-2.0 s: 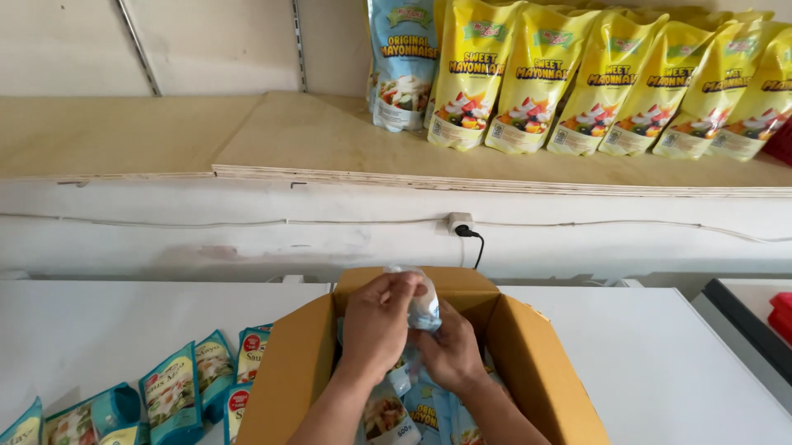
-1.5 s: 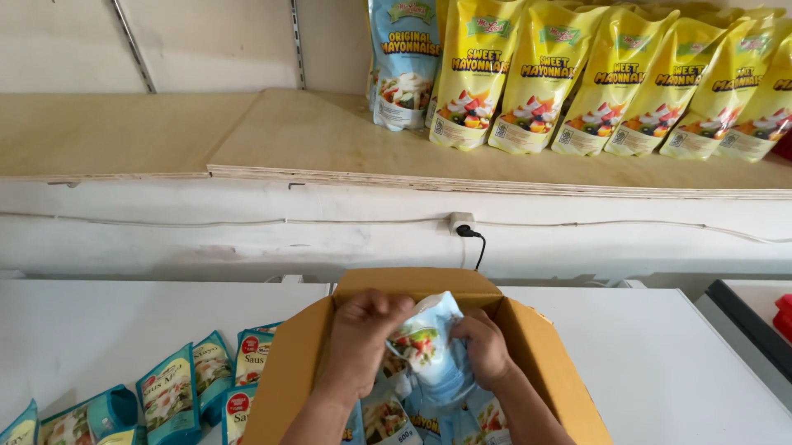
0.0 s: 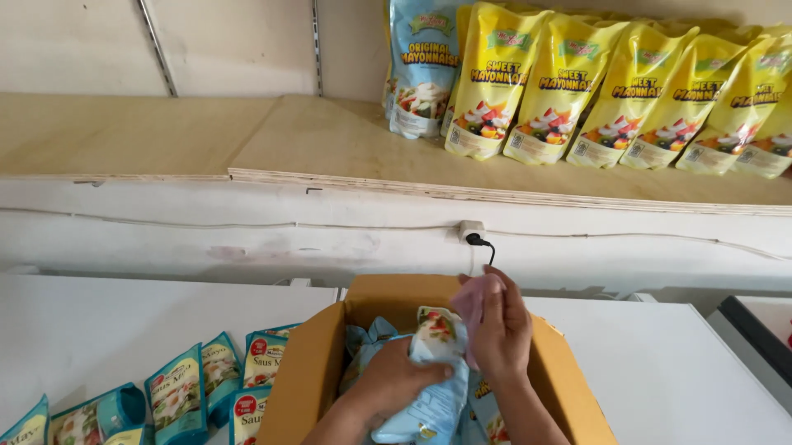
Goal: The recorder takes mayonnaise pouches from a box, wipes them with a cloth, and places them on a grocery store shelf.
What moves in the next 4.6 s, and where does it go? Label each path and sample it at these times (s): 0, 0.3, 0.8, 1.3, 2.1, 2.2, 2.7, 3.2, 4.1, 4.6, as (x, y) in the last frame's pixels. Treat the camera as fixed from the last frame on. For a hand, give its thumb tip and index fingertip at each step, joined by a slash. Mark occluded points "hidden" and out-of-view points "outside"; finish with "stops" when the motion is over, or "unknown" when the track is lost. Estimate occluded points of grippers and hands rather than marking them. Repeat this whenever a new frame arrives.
light blue mayonnaise pouch: (431, 381) (438, 382) (424, 367) (374, 320) (403, 323) (407, 323) (433, 306) (468, 260) (402, 74) (398, 68)
pink cloth: (474, 309) (454, 295) (448, 303) (385, 359) (443, 347) (450, 345) (472, 255) (535, 212) outside (442, 119)
left hand: (451, 376)/(446, 355) (454, 389)/(449, 369) (406, 317)/(423, 336) (338, 296)/(375, 299) (368, 303)/(397, 302) (374, 304)/(404, 302) (411, 300)/(415, 285) (474, 333)/(480, 295) (411, 119)/(388, 95) (402, 99)/(388, 79)
right hand: (478, 286)/(471, 274) (450, 292)/(449, 286) (443, 313)/(442, 282) (399, 365)/(383, 352) (434, 382)/(422, 343) (430, 373)/(416, 334) (448, 260)/(442, 252) (477, 187)/(471, 198) outside (423, 118)/(442, 119)

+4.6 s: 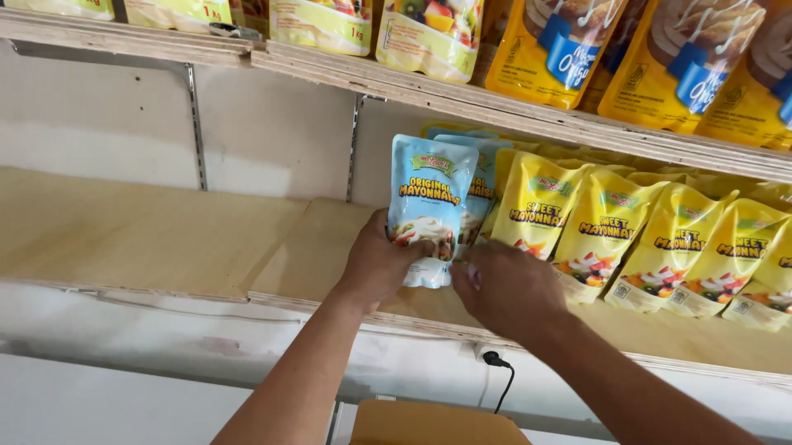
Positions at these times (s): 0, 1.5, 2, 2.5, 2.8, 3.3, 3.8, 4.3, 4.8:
light blue mayonnaise pouch: (428, 210) (462, 211) stops
pink cloth: (474, 274) (501, 340) (499, 436) outside outside outside outside outside outside
left hand: (431, 246)/(418, 221) (449, 289)/(426, 250) outside outside outside outside outside outside outside/(358, 422)
right hand: (453, 273)/(473, 272) (497, 355)/(492, 308) outside outside outside outside outside outside outside

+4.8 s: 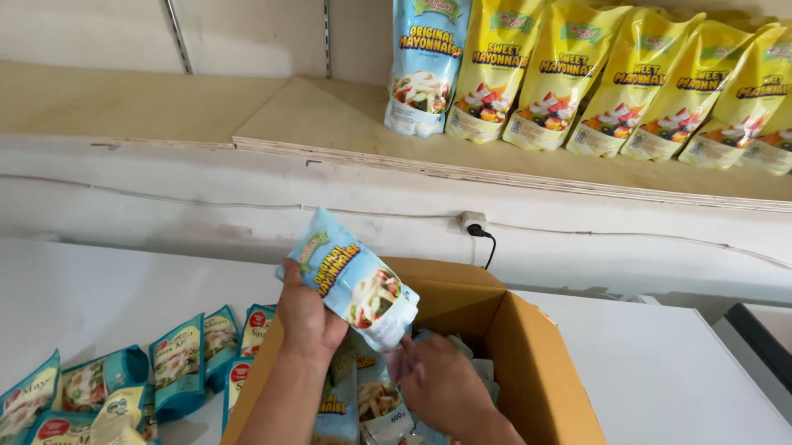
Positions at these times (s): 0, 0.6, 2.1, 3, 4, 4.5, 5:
light blue mayonnaise pouch: (350, 279) (428, 306) (399, 311) (375, 305) (396, 338) (400, 330) (440, 345)
pink cloth: (403, 360) hidden (394, 280) (382, 304) (391, 272) (455, 260) (483, 277)
left hand: (292, 257)/(329, 239) (400, 260)/(428, 283) (386, 275)/(419, 306) (356, 276)/(404, 268) (381, 282)/(393, 262) (391, 279)/(421, 284) (428, 292)/(442, 311)
right hand: (416, 363)/(414, 363) (438, 290)/(421, 296) (410, 329)/(395, 314) (420, 313)/(414, 301) (403, 300)/(402, 272) (467, 278)/(453, 271) (472, 266)/(466, 263)

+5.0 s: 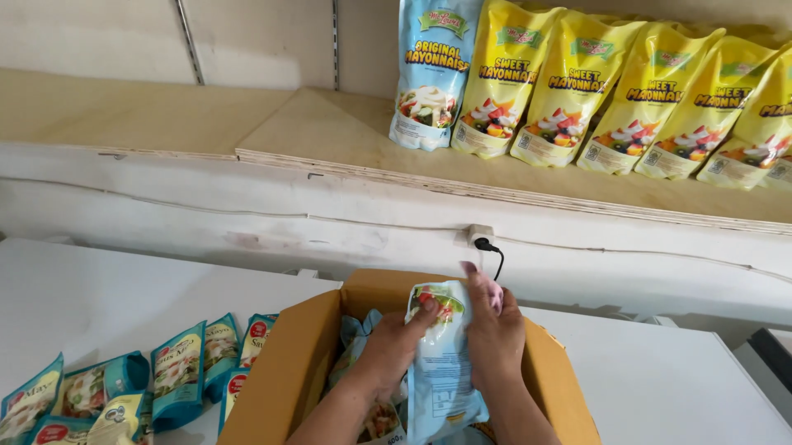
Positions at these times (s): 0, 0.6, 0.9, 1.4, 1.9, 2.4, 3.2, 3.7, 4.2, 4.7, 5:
light blue mayonnaise pouch: (442, 361) (368, 303) (411, 357) (380, 293) (394, 309) (435, 330) (442, 329) (360, 282) (365, 293) (449, 348) (447, 348)
pink cloth: (490, 292) (440, 290) (411, 289) (402, 286) (423, 362) (430, 391) (440, 363) (422, 326) (406, 369) (501, 291) (505, 288)
left hand: (432, 305)/(446, 325) (332, 268)/(362, 274) (412, 294)/(428, 311) (347, 271)/(377, 276) (341, 263)/(371, 264) (377, 277)/(386, 292) (423, 300)/(469, 312) (362, 277)/(387, 270) (355, 284)/(372, 281) (413, 351)/(445, 357) (414, 349)/(448, 352)
right hand: (478, 281)/(472, 276) (399, 320)/(400, 304) (429, 293)/(433, 261) (404, 320)/(400, 282) (446, 305)/(409, 306) (492, 289)/(481, 303) (467, 294)/(470, 259) (453, 302)/(447, 297) (399, 328)/(408, 353) (501, 282)/(507, 282) (492, 283)/(485, 281)

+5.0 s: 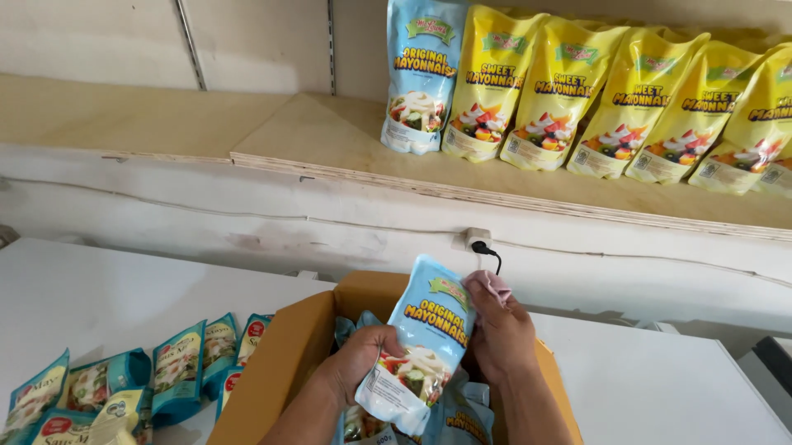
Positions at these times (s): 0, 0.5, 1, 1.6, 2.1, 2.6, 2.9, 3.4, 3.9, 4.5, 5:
light blue mayonnaise pouch: (421, 342) (396, 264) (305, 103) (302, 58) (355, 49) (372, 58) (360, 50) (367, 54) (353, 48) stops
light blue mayonnaise pouch: hidden hidden hidden hidden hidden hidden hidden hidden hidden (364, 356) (378, 333)
pink cloth: (489, 288) (476, 169) (357, 11) (314, 97) (328, 124) (330, 127) (329, 126) (332, 123) (334, 121) (369, 252) (396, 353)
left hand: (402, 348)/(436, 352) (398, 314)/(431, 291) (256, 24)/(297, 44) outside outside (345, 0)/outside (366, 35)/(329, 16) (363, 98)/(342, 86) (343, 116)/(337, 122) (376, 370)/(366, 368) (375, 316)/(387, 302)
right hand: (477, 284)/(470, 282) (449, 186)/(445, 177) (340, 28)/(336, 14) (313, 95)/(316, 73) (320, 130)/(326, 117) (323, 131)/(327, 120) (322, 133)/(326, 120) (323, 127)/(329, 118) (337, 128)/(334, 84) (385, 345)/(393, 366) (402, 304)/(389, 331)

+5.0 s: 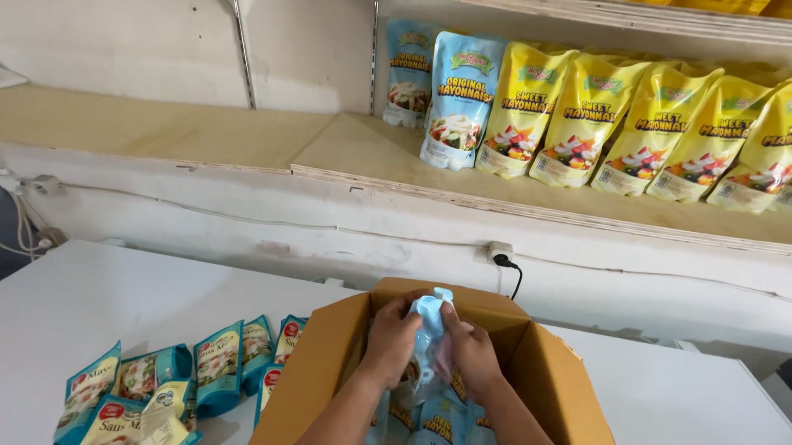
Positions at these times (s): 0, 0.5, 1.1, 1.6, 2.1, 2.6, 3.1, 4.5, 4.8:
light blue mayonnaise pouch: (427, 336) (434, 352) (437, 385) (418, 306) (450, 273) (433, 318) (455, 342) (432, 314) (448, 336)
pink cloth: (444, 356) (473, 324) (440, 337) (430, 309) (464, 350) (459, 307) (475, 310) (461, 287) (486, 286)
left hand: (425, 319)/(434, 307) (411, 309)/(435, 319) (425, 324)/(437, 355) (394, 281)/(419, 281) (374, 239)/(401, 237) (419, 316)/(446, 311) (438, 348)/(470, 346) (416, 311)/(443, 311) (428, 332)/(464, 333)
right hand: (449, 310)/(438, 335) (481, 295)/(474, 296) (467, 291)/(468, 270) (437, 313)/(453, 282) (510, 289)/(460, 282) (469, 298)/(463, 268) (508, 287)/(501, 274) (460, 293)/(459, 286) (497, 285)/(494, 283)

